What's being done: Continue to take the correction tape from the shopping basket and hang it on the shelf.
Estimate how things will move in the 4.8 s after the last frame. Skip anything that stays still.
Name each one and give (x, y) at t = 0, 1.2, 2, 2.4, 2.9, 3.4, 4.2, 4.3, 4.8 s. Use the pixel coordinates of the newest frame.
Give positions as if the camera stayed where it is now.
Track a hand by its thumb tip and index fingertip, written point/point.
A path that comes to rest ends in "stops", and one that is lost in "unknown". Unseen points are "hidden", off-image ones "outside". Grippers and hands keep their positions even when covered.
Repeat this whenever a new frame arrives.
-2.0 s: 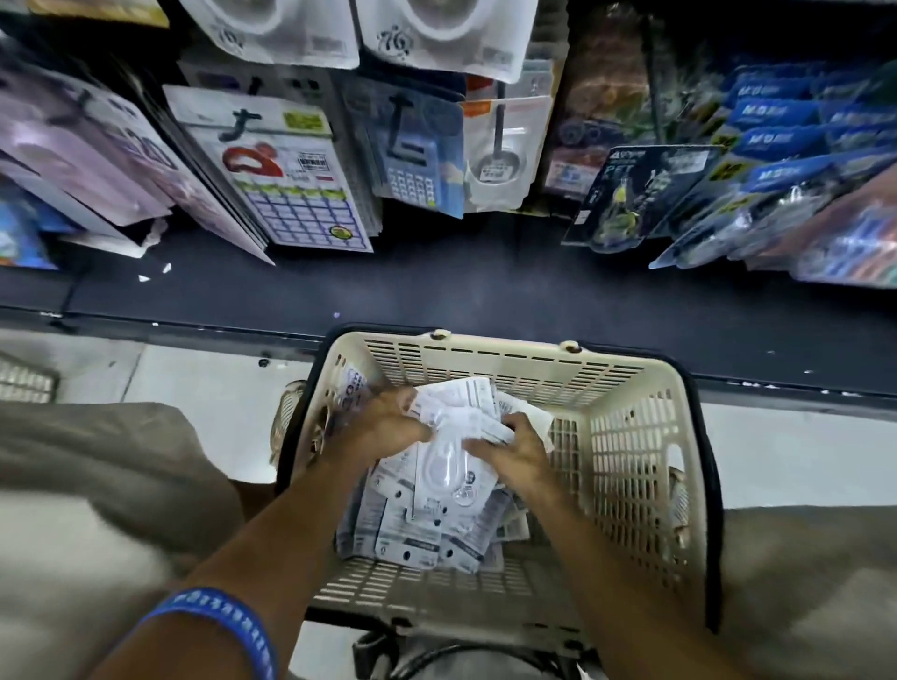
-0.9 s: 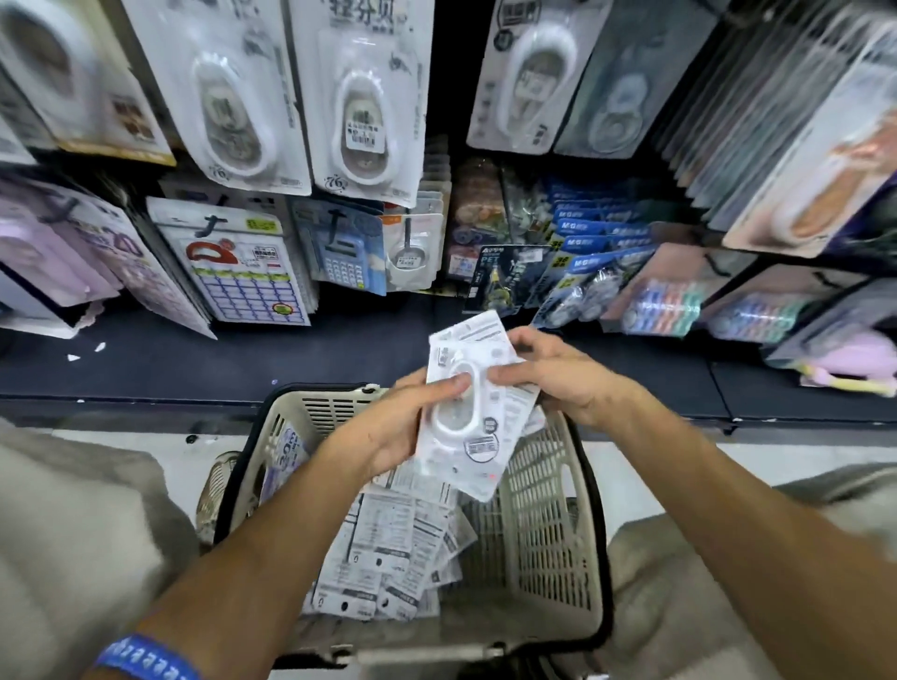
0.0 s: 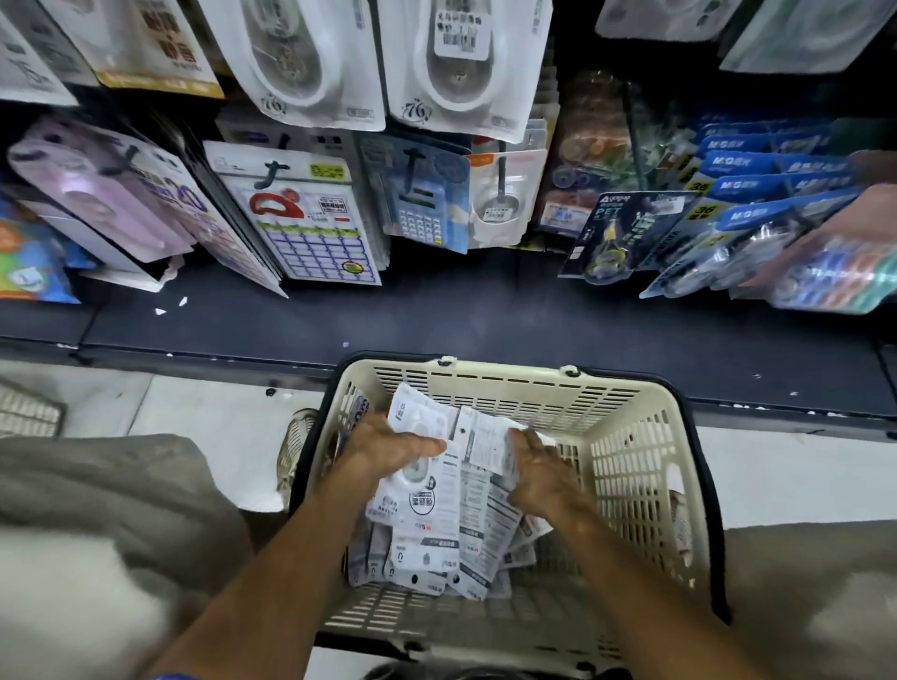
white correction tape pack: (486, 456) (780, 487) outside outside hidden hidden hidden hidden hidden
white correction tape pack: (418, 463) (475, 416) (551, 245) (487, 87) (568, 37) (637, 45) (738, 274) (732, 266) outside
white correction tape pack: hidden (562, 499) (631, 386) hidden hidden hidden hidden hidden hidden
left hand: (447, 444)/(412, 432) (515, 400)/(483, 382) (614, 230)/(573, 201) (548, 102)/(535, 70) outside/(600, 12) (660, 136)/(612, 83) (639, 264)/(659, 153) (646, 257)/(640, 145) outside
right hand: (501, 485)/(508, 431) (721, 349)/(720, 359) (762, 176)/(745, 170) (825, 116)/(803, 108) (746, 71)/(763, 13) (689, 103)/(659, 130) (715, 100)/(798, 59) (837, 36)/outside outside

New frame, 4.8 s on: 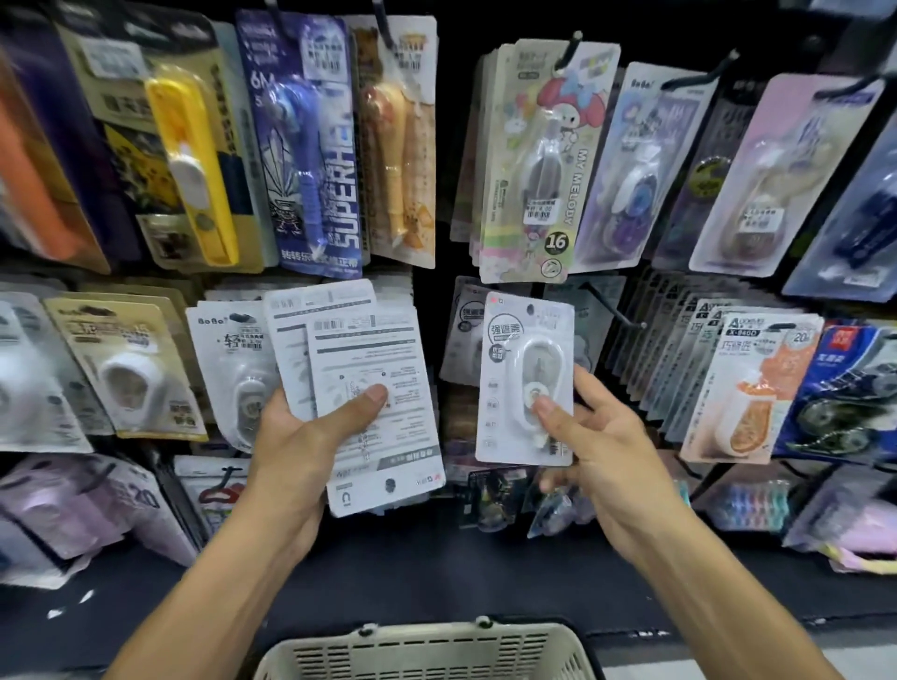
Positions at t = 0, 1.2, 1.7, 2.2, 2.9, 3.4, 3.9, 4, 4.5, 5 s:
white correction tape pack: (526, 379) (474, 299) (474, 299) hidden hidden hidden hidden hidden hidden hidden
white correction tape pack: (376, 409) (520, 399) (517, 375) (456, 317) (456, 317) hidden hidden hidden hidden hidden
white correction tape pack: (301, 336) (340, 374) (365, 362) (435, 445) (511, 380) (488, 301) (466, 267) stops
left hand: (382, 401)/(364, 358) (365, 398)/(350, 353) (375, 389)/(358, 351) (427, 434)/(429, 411) (373, 416)/(367, 343) (398, 434)/(400, 348) (333, 591)/(351, 579) outside outside outside
right hand: (532, 402)/(534, 360) (551, 406)/(545, 387) (533, 408)/(539, 394) (494, 412)/(457, 419) (529, 387)/(526, 385) (491, 305)/(509, 327) (405, 572)/(401, 573) outside outside outside

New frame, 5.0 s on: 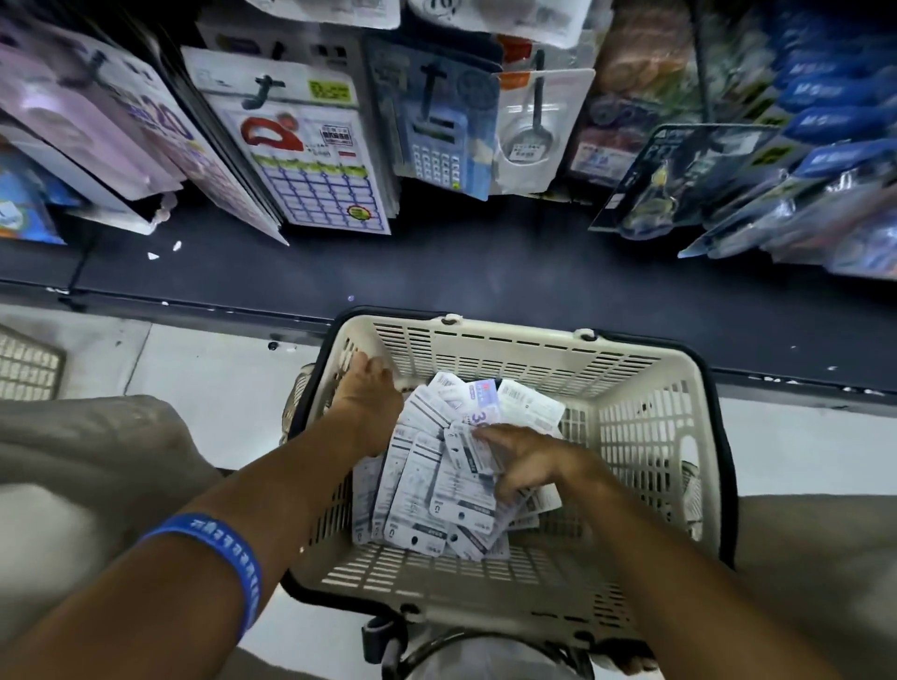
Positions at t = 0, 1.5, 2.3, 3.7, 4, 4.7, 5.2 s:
purple 30m correction tape pack: hidden hidden (406, 421) outside outside outside outside
purple 30m correction tape pack: (479, 409) (459, 441) (484, 400) outside outside hidden hidden
left hand: (385, 424)/(383, 396) (371, 445)/(384, 422) (429, 392)/(442, 388) outside unknown
right hand: (490, 493)/(475, 434) (494, 431)/(477, 429) (482, 384)/(489, 377) unknown

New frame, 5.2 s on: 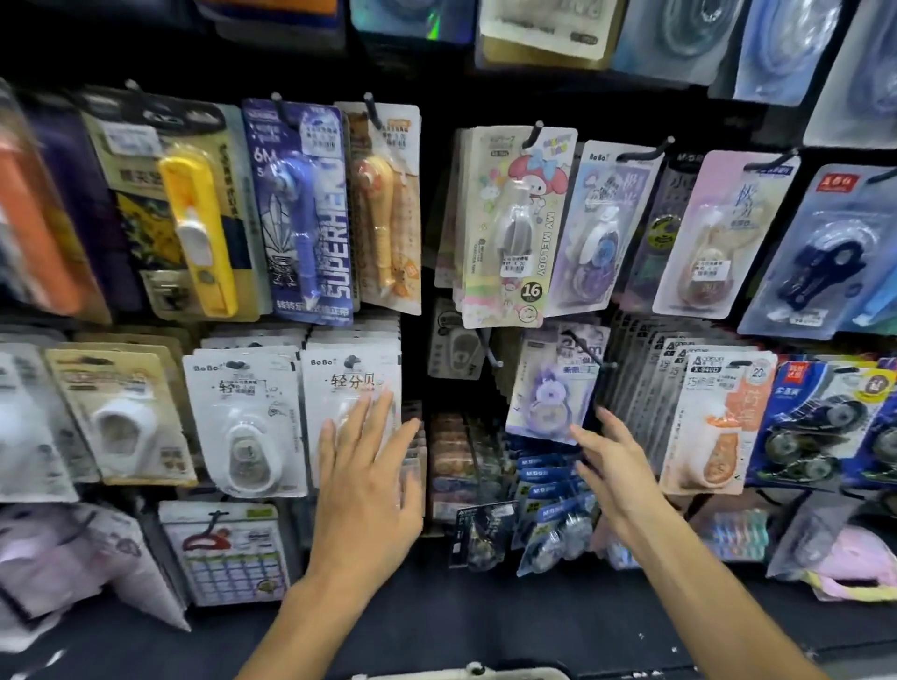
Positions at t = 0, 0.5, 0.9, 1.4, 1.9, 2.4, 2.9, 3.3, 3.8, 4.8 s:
white correction tape pack: hidden hidden hidden hidden hidden outside (425, 679) (403, 612) (452, 566) (458, 427)
white correction tape pack: hidden hidden hidden hidden hidden outside outside (336, 636) (373, 575) (305, 451)
white correction tape pack: hidden hidden hidden hidden hidden outside outside outside (342, 676) (298, 571)
left hand: (410, 472)/(418, 428) outside outside outside outside outside outside (390, 632)/(403, 610) (405, 573)/(392, 501) (337, 481)/(326, 431)
right hand: (571, 442)/(584, 417) outside outside outside outside outside (419, 639)/(404, 628) (468, 674)/outside (452, 570)/(449, 532) (480, 403)/(467, 411)

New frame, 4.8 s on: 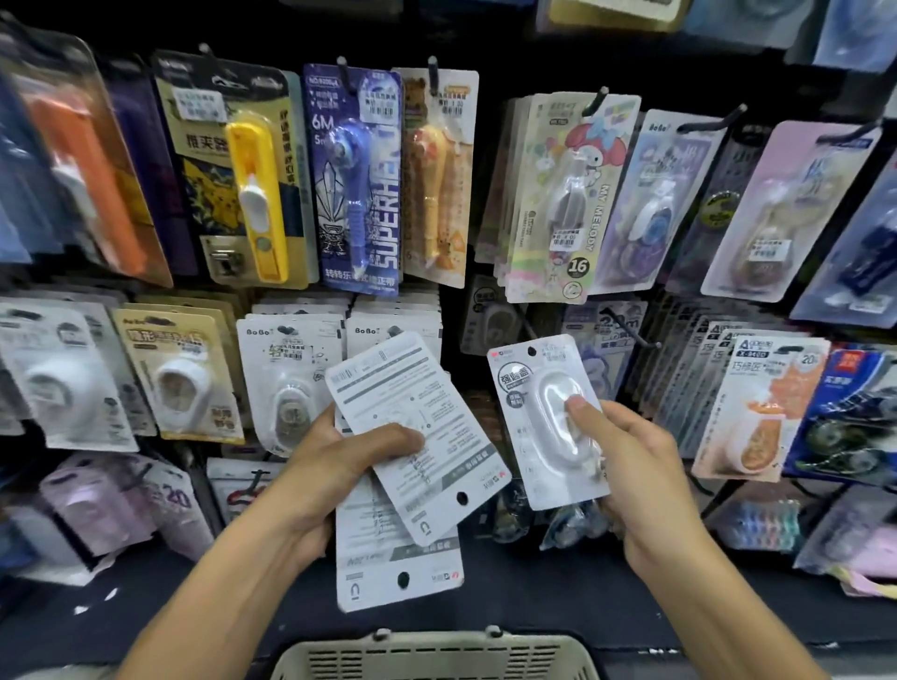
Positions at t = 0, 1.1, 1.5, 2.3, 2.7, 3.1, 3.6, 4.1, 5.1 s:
white correction tape pack: (549, 421) (512, 335) (512, 335) (512, 335) (512, 335) (512, 335) hidden hidden hidden
white correction tape pack: (418, 435) (540, 408) (585, 428) (571, 419) (576, 418) (536, 364) (536, 364) (536, 364) hidden
white correction tape pack: (395, 547) (414, 524) (426, 512) (423, 506) (420, 503) (431, 493) (573, 563) (540, 471) (535, 369)
white correction tape pack: hidden (417, 410) (408, 409) (408, 395) (403, 390) (421, 397) (452, 460) (490, 535) (476, 459)
white correction tape pack: hidden hidden (412, 393) (412, 375) (404, 369) (423, 366) (428, 431) (435, 507) (396, 461)
left hand: (431, 465)/(415, 418) (449, 494)/(442, 450) (446, 467)/(435, 433) (444, 457)/(416, 405) (436, 454)/(409, 401) (458, 460)/(407, 379) (511, 520)/(549, 451) (508, 499)/(469, 427) (460, 437)/(431, 399)
right hand: (569, 398)/(554, 405) (612, 382)/(593, 416) (596, 438)/(602, 440) (618, 420)/(604, 399) (613, 430)/(597, 404) (544, 415)/(543, 389) (536, 469)/(504, 456) (564, 421)/(542, 441) (483, 471)/(487, 417)

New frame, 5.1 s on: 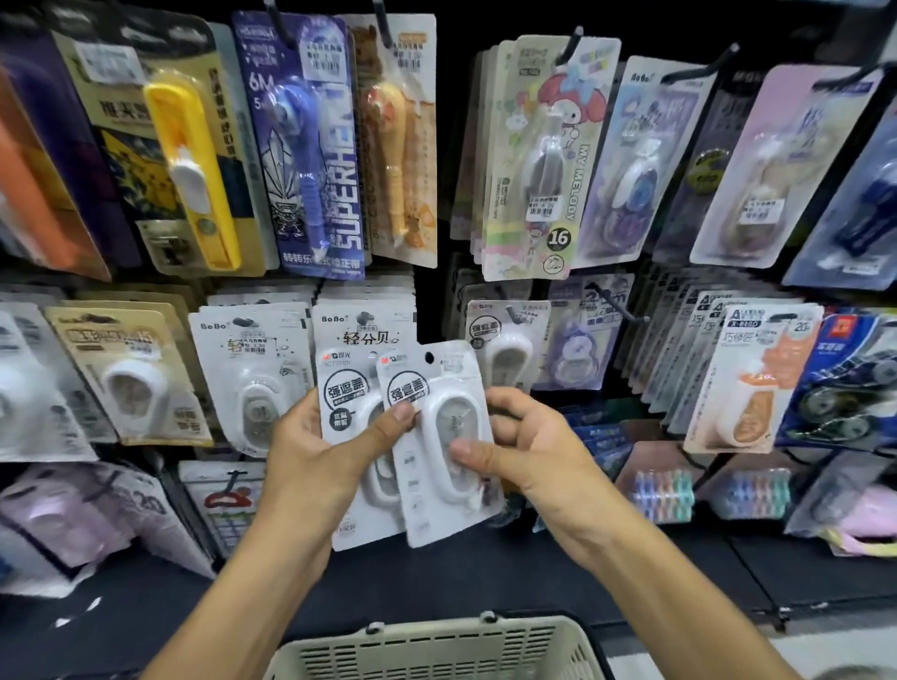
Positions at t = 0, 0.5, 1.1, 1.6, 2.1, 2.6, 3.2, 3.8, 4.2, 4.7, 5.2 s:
white correction tape pack: (442, 442) (526, 388) (491, 308) hidden hidden hidden hidden hidden hidden hidden hidden
white correction tape pack: (357, 446) (376, 415) (520, 399) (493, 336) (524, 256) stops
left hand: (422, 420)/(393, 379) (399, 394)/(387, 364) (409, 405)/(409, 348) (409, 440)/(409, 375) (373, 611)/(382, 598) outside outside outside outside outside outside/(444, 643)
right hand: (450, 453)/(456, 397) (538, 366)/(541, 344) (537, 410)/(552, 376) (503, 341)/(519, 319) (449, 573)/(436, 571) outside outside outside outside outside (424, 649)/outside

